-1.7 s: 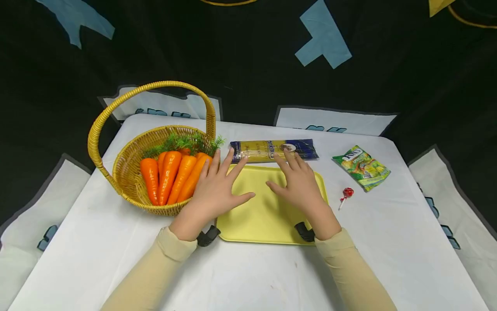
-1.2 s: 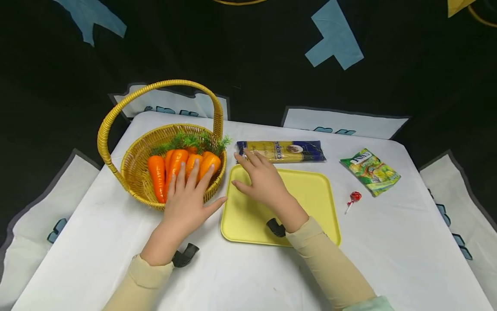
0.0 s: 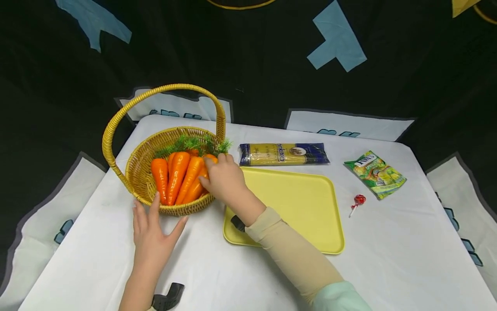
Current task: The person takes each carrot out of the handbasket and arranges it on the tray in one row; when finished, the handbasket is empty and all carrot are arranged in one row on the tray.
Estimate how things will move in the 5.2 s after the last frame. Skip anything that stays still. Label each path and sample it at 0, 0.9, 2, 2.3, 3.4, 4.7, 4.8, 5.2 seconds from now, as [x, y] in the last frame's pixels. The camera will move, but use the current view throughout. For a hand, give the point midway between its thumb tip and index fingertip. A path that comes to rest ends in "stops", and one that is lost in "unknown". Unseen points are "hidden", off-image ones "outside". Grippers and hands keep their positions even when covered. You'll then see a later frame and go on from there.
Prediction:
orange carrot with green leaves: [199, 181] [189, 186] [192, 182] [192, 176] [207, 173] [222, 206] stops
right hand: [198, 168] [191, 173] [188, 171] [189, 164] [216, 160] [226, 182] [218, 176] [186, 165]

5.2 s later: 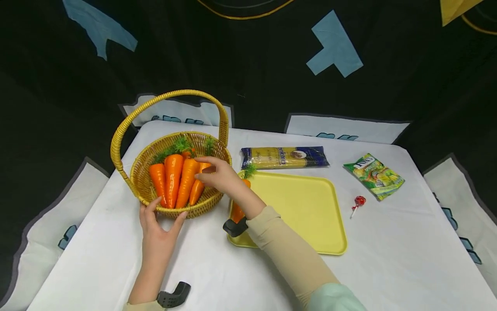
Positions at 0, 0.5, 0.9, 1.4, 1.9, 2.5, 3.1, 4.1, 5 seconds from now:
orange carrot with green leaves: [238, 207] [238, 207] [238, 207] [238, 207] [238, 207] [238, 207] [238, 207] [244, 205] [241, 197]
orange carrot with green leaves: [186, 181] [183, 181] [179, 180] [178, 177] [194, 169] [249, 194] [256, 211] [255, 202] [255, 202]
right hand: [190, 168] [175, 174] [169, 178] [169, 172] [190, 161] [245, 187] [249, 204] [238, 183] [168, 176]

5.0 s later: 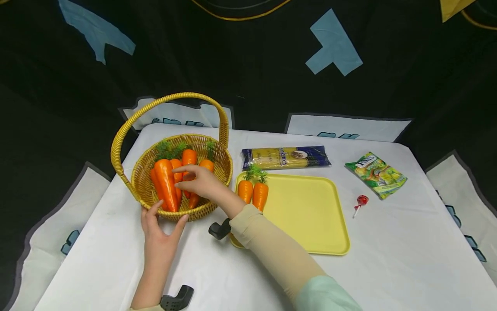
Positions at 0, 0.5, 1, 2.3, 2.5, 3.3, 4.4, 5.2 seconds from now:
orange carrot with green leaves: [165, 183] [156, 186] [156, 184] [275, 206] [275, 211] [269, 209] [265, 216] [265, 216]
orange carrot with green leaves: [203, 172] [203, 172] [203, 172] [203, 172] [203, 172] [203, 172] [196, 184] [194, 181]
right hand: [169, 178] [151, 193] [152, 193] [267, 214] [266, 218] [258, 219] [193, 171] [184, 176]

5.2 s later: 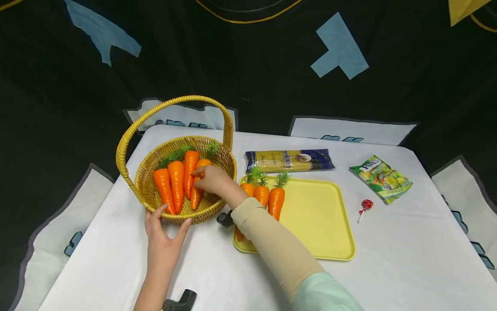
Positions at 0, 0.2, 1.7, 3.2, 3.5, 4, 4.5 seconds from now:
orange carrot with green leaves: [199, 184] [198, 183] [246, 183] [292, 216] [290, 212] stops
right hand: [188, 178] [188, 176] [236, 179] [280, 207] [273, 191] [228, 173] [195, 170]

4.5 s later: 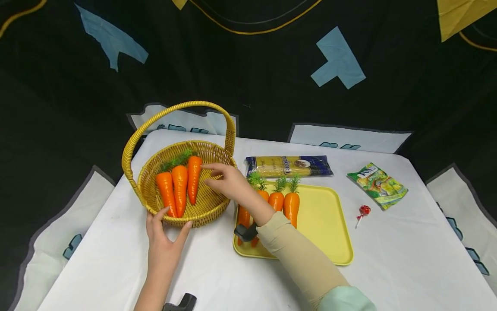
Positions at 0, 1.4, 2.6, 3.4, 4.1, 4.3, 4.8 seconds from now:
orange carrot with short stem: [193, 178] [193, 178] [192, 173] [247, 175] [303, 208] [307, 216] [307, 218]
right hand: [198, 173] [180, 182] [178, 179] [238, 186] [291, 214] [295, 221] [294, 224]

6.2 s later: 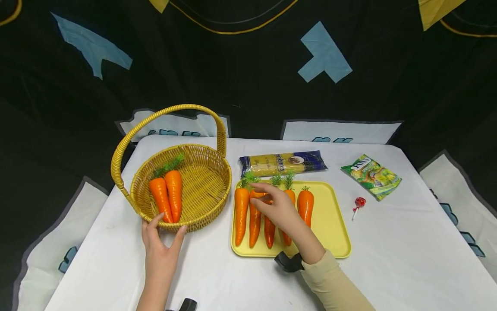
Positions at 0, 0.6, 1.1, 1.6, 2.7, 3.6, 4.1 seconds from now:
orange carrot with green leaves: [175, 194] [175, 194] [175, 194] [175, 193] [173, 192] [217, 181] [269, 196]
right hand: [244, 192] [202, 181] [179, 187] [168, 196] [160, 202] [208, 191] [259, 205]

